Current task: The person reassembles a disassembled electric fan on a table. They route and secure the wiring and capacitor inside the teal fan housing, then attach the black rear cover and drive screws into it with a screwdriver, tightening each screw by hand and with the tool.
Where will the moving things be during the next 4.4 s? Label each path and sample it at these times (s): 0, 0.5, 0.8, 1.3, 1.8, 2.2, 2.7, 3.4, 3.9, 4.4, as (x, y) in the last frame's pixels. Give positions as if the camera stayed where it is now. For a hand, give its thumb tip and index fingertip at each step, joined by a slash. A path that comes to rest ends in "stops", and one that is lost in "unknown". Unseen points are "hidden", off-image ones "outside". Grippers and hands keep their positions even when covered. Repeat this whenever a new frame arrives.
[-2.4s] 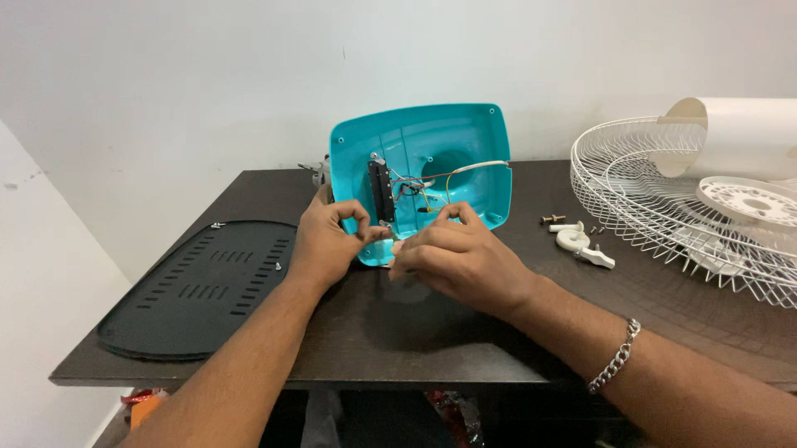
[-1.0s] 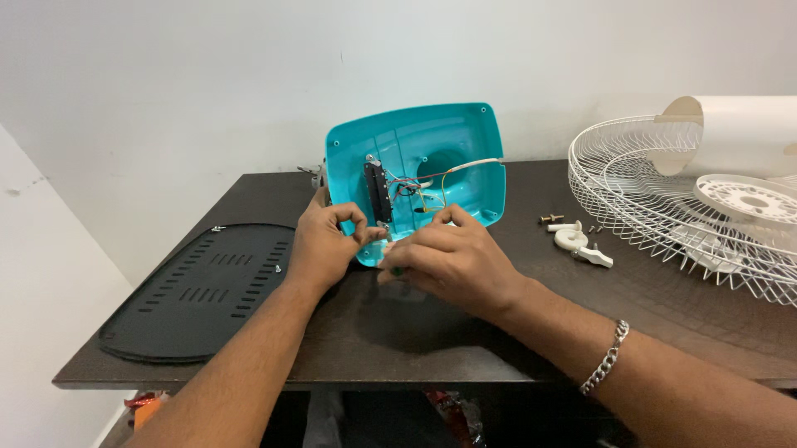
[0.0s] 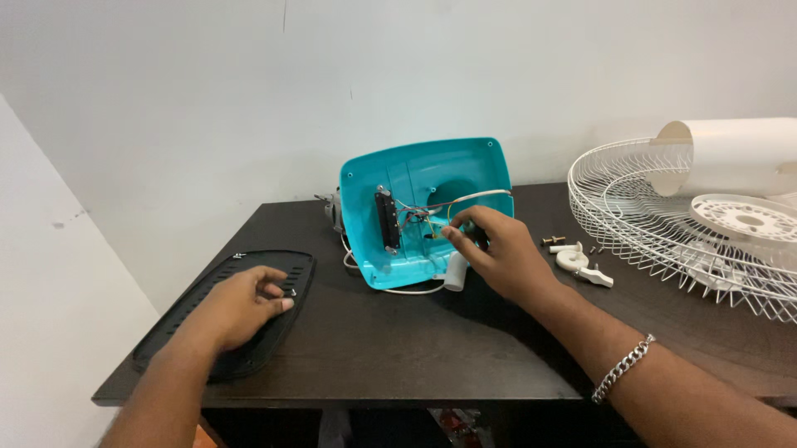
green-handled screwdriver: (476, 233) (483, 223) (481, 219) (483, 240) (488, 215) (507, 211) (511, 208) (482, 183) (483, 199) (486, 199)
white cylindrical capacitor: (456, 273) (456, 273) (456, 273) (456, 273) (456, 273) (456, 273) (444, 268) (429, 236) (431, 202) (437, 197)
small silver screw: (291, 294) (292, 291) (294, 291) (411, 249) (443, 206) (461, 211) (468, 209) (441, 180) hidden hidden
left hand: (290, 297)/(280, 274) (289, 299)/(280, 296) (290, 292)/(285, 291) (403, 249)/(399, 243) (441, 205)/(440, 207) (456, 220)/(465, 205) (462, 292)/(439, 242) (444, 243)/(438, 218) (432, 215)/(428, 187) (430, 201)/(427, 185)
right hand: (446, 233)/(454, 226) (455, 226)/(462, 226) (454, 222)/(460, 224) (447, 253)/(441, 222) (449, 218)/(444, 199) (468, 213)/(466, 203) (475, 206)/(477, 204) (451, 185)/(450, 171) (456, 201)/(455, 192) (453, 196)/(454, 188)

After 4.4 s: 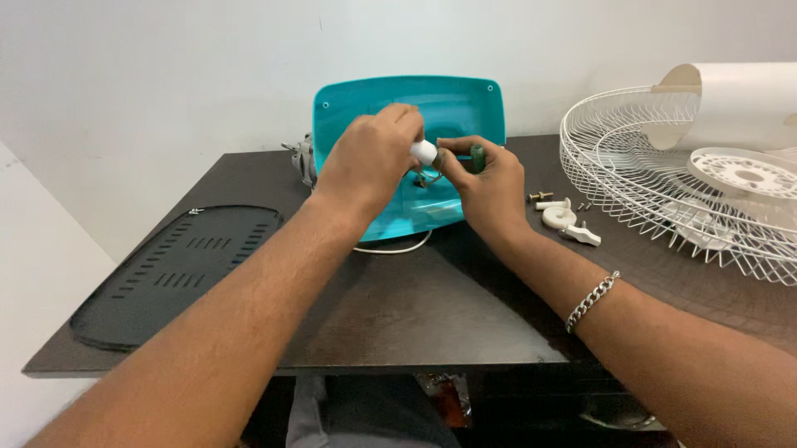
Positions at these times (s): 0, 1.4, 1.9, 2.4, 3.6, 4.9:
green-handled screwdriver: (477, 158) (469, 159) (457, 141) (451, 142) (446, 137) (444, 134)
small silver screw: hidden (433, 152) (417, 137) (412, 138) (409, 140) hidden
left hand: (415, 159)/(412, 140) (418, 178)/(415, 136) (413, 166)/(403, 132) stops
right hand: (440, 154)/(442, 145) (439, 152)/(435, 147) (425, 139)/(418, 136) (421, 140)/(413, 141) (414, 141)/(419, 141) (412, 134)/(413, 133)

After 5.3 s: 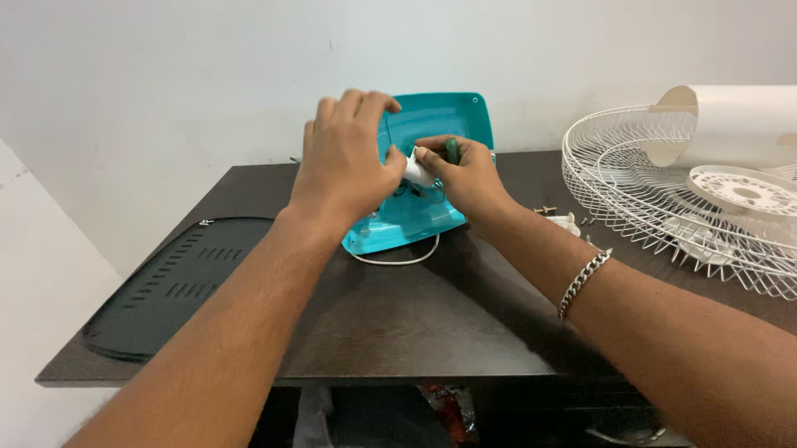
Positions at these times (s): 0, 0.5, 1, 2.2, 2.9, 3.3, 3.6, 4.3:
green-handled screwdriver: (452, 152) (453, 151) (462, 151) (454, 170) stops
left hand: (389, 153)/(390, 114) (409, 168)/(412, 116) (414, 160)/(407, 152) (412, 164)/(409, 155) (414, 168)/(412, 162) stops
right hand: (420, 151)/(415, 148) (422, 151)/(421, 149) (421, 148)/(419, 152) (435, 175)/(442, 160) (432, 175)/(439, 161) (432, 173)/(443, 162) (435, 173)/(446, 162) (425, 180)/(451, 164)

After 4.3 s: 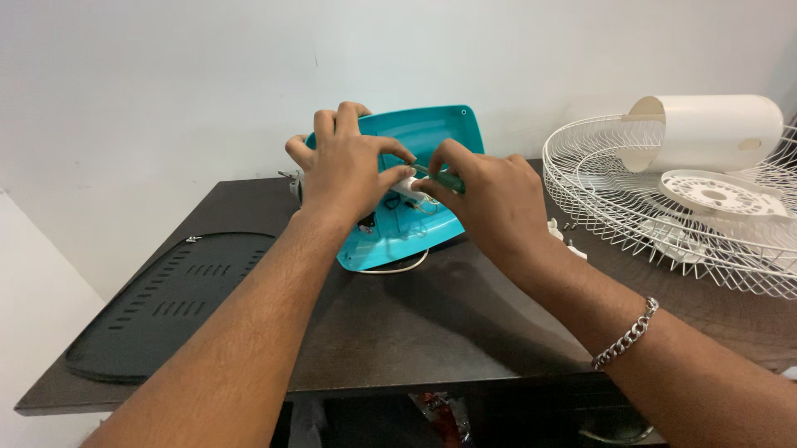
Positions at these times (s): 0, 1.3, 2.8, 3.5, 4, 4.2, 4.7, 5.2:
green-handled screwdriver: (445, 179) (440, 164) (428, 174) (428, 174) (426, 168) (428, 168) (432, 169) (441, 163)
right hand: (416, 190)/(442, 173) (432, 170)/(433, 107) (431, 194)/(422, 158) (435, 200)/(420, 168) (436, 202)/(417, 185) (441, 196)/(412, 177) (434, 194)/(426, 153) (436, 180)/(440, 162)

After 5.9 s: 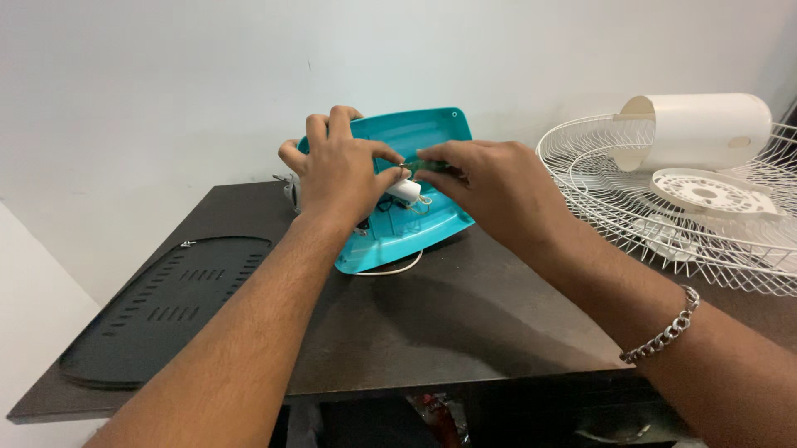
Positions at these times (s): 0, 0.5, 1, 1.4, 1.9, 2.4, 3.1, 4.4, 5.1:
green-handled screwdriver: (435, 165) (430, 178) (417, 178) (417, 181) (440, 173) (447, 166) (439, 170) (419, 182) (432, 181)
right hand: (418, 177)/(421, 151) (438, 191)/(456, 191) (410, 189)/(405, 205) (418, 177)/(424, 192) (427, 182)/(435, 165) (435, 182)/(437, 162) (435, 189)/(430, 167) (430, 190)/(394, 158) (423, 190)/(407, 177)

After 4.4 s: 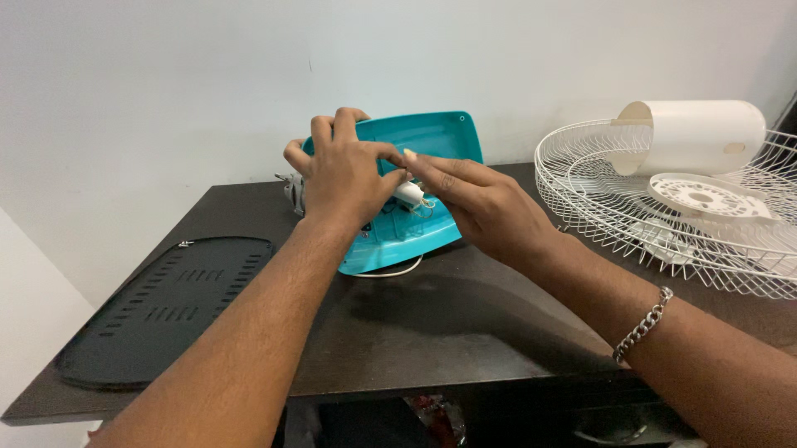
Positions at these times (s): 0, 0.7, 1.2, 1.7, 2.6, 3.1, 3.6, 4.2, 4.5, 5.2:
green-handled screwdriver: (423, 182) (436, 181) (445, 181) (422, 170) (415, 175) (416, 174) (418, 173) (421, 169) (416, 173) hidden
right hand: (433, 190)/(399, 158) (427, 190)/(411, 177) (441, 192)/(406, 181) (439, 185)/(426, 180) (417, 197)/(414, 185) (433, 204)/(414, 194) (441, 204)/(429, 196) (435, 185)/(434, 175) (438, 206)/(429, 200) (442, 205)/(419, 194)

